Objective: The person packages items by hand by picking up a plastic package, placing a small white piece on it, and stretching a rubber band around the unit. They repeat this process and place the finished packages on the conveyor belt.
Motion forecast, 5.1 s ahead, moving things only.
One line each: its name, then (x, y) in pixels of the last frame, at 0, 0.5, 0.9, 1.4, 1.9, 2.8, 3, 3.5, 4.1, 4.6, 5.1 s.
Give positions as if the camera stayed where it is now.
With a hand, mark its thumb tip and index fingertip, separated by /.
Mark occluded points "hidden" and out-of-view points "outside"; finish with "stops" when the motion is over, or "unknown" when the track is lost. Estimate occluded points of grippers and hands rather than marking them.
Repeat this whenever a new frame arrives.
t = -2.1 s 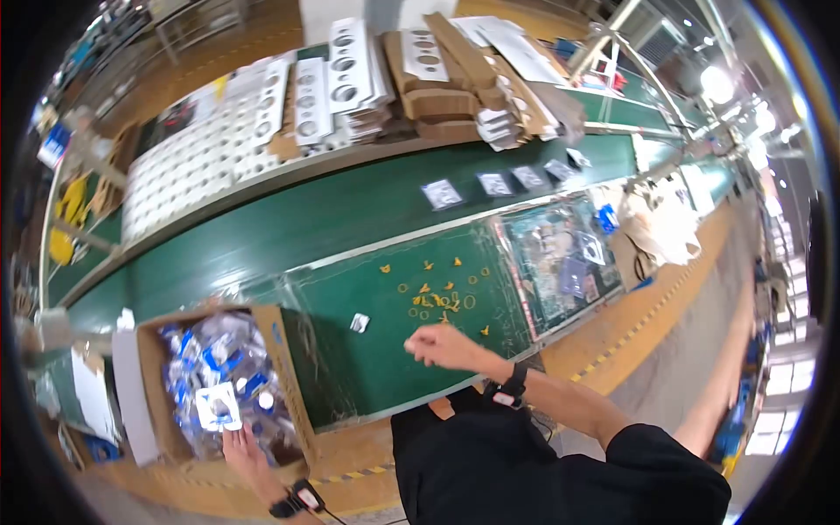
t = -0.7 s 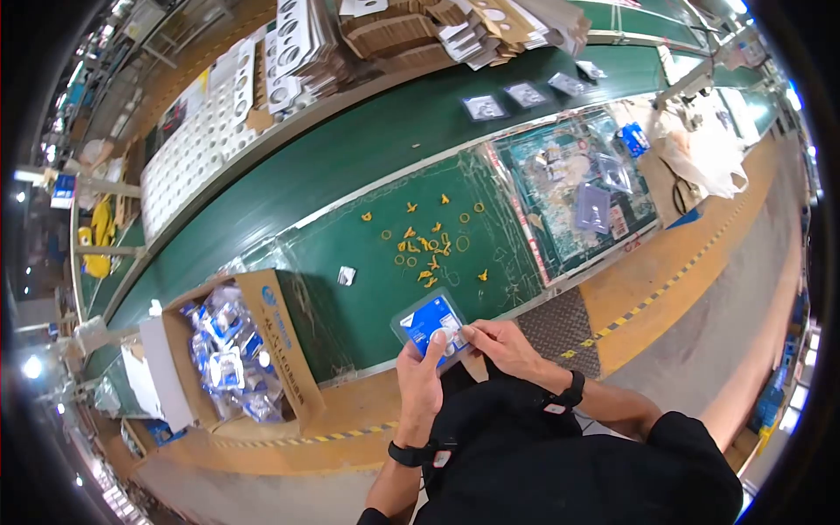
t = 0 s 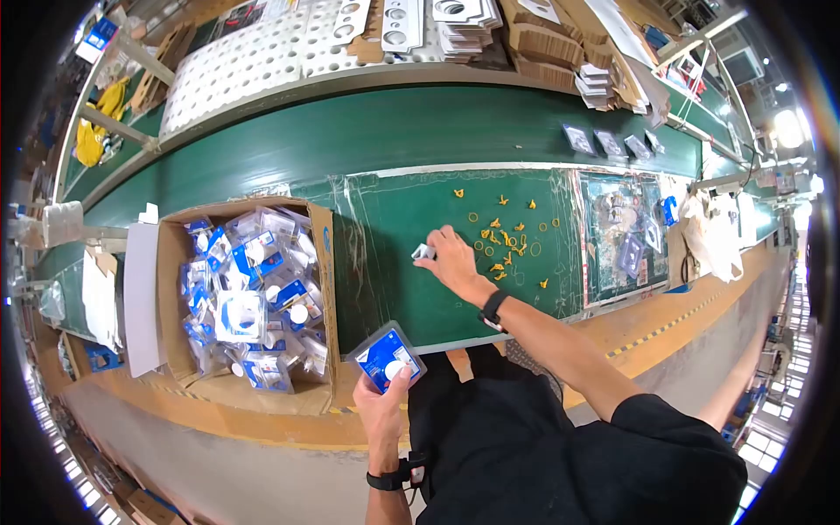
blue and clear plastic package: (388, 360) (424, 331) (527, 361) (624, 378) (634, 379) (606, 370) (599, 357) (530, 346) (544, 333) (529, 328) (470, 323)
small white piece: (423, 253) (478, 281) (566, 314) (649, 339) (631, 372) (595, 369) (588, 361) (523, 348) (541, 336) (528, 331) (472, 327)
left hand: (405, 368)/(394, 360) (440, 347)/(432, 335) (548, 383)/(531, 357) (632, 396)/(619, 373) (636, 401)/(621, 370) (611, 397)/(602, 372) (603, 385)/(591, 360) (548, 358)/(528, 347) (562, 345)/(541, 338) (547, 340)/(525, 333) (489, 338)/(471, 326)
right hand: (420, 258)/(435, 246) (487, 278)/(476, 270) (585, 321)/(584, 310) (674, 346)/(670, 335) (652, 375)/(657, 366) (641, 382)/(640, 361) (615, 357)/(619, 328) (581, 279)/(576, 278) (555, 251)/(555, 248) (520, 245)/(523, 240) (535, 244)/(535, 241)

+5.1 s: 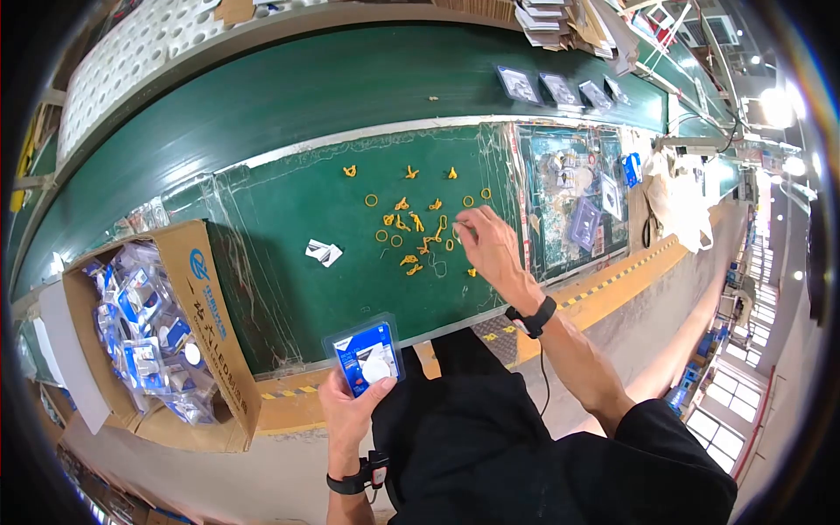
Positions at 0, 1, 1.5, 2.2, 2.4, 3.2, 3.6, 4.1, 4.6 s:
blue and clear plastic package: (366, 357) (508, 426) (548, 464) (526, 468) (520, 479) (510, 488) (532, 476) (518, 471) (522, 461)
small white piece: (374, 356) (511, 421) (556, 459) (527, 469) (528, 470) (531, 472) (533, 474) (531, 467) (530, 461)
yellow rubber band: (458, 228) (525, 400) (601, 401) (612, 427) (628, 412) (585, 447) (570, 451) (542, 452) (556, 433)
left hand: (391, 377)/(370, 358) (521, 459)/(508, 403) (561, 492)/(555, 438) (528, 506)/(514, 449) (521, 516)/(513, 458) (514, 521)/(509, 453) (541, 503)/(529, 456) (520, 506)/(509, 441) (533, 495)/(510, 442)
right hand: (454, 232)/(455, 228) (532, 400)/(523, 394) (611, 395)/(601, 396) (624, 412)/(611, 418) (633, 409)/(620, 410) (583, 458)/(586, 451) (577, 460)/(572, 449) (581, 444)/(571, 429) (587, 422)/(586, 419)

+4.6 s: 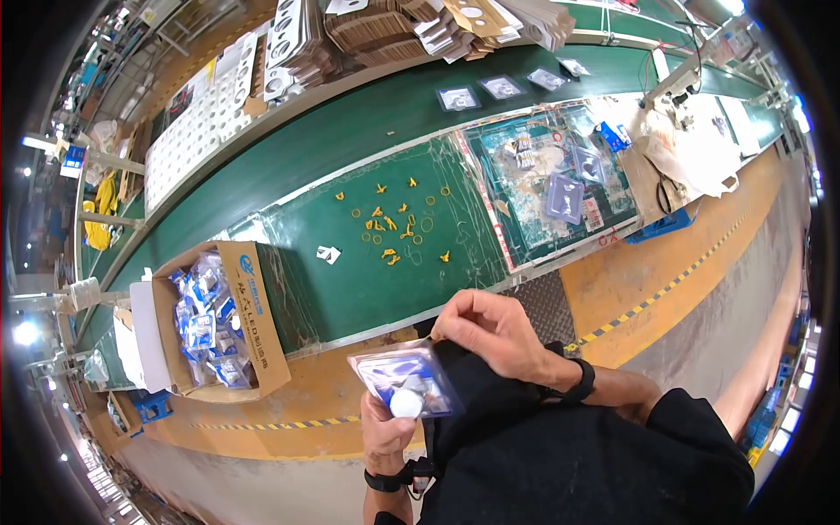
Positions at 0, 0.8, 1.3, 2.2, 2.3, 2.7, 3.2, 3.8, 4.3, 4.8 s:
blue and clear plastic package: (404, 382) (448, 385) (397, 367) (395, 369) (379, 361) (231, 355) (228, 340) hidden hidden hidden
small white piece: (413, 385) hidden hidden (400, 366) hidden hidden hidden hidden hidden hidden
yellow rubber band: (420, 344) (403, 373) (456, 327) (384, 368) (369, 360) hidden hidden hidden hidden hidden
large thin rubber band: (425, 224) (425, 224) (425, 224) (425, 224) (425, 224) (425, 224) (425, 224) (414, 260) hidden hidden
left hand: (406, 421)/(400, 363) (460, 418)/(451, 380) (416, 392)/(399, 361) (393, 386)/(374, 357) (362, 379)/(357, 358) (222, 362)/(226, 356) (208, 342)/(198, 341) (395, 244)/(409, 252) (401, 251)/(416, 261) (406, 243)/(416, 259)
right hand: (447, 333)/(442, 328) (424, 365)/(418, 366) (485, 269)/(493, 288) (407, 351)/(406, 340) (383, 356)/(386, 353) (354, 334)/(368, 335) (411, 229)/(412, 217) (420, 228)/(418, 226) (420, 227)/(422, 222) (428, 200)/(431, 191)

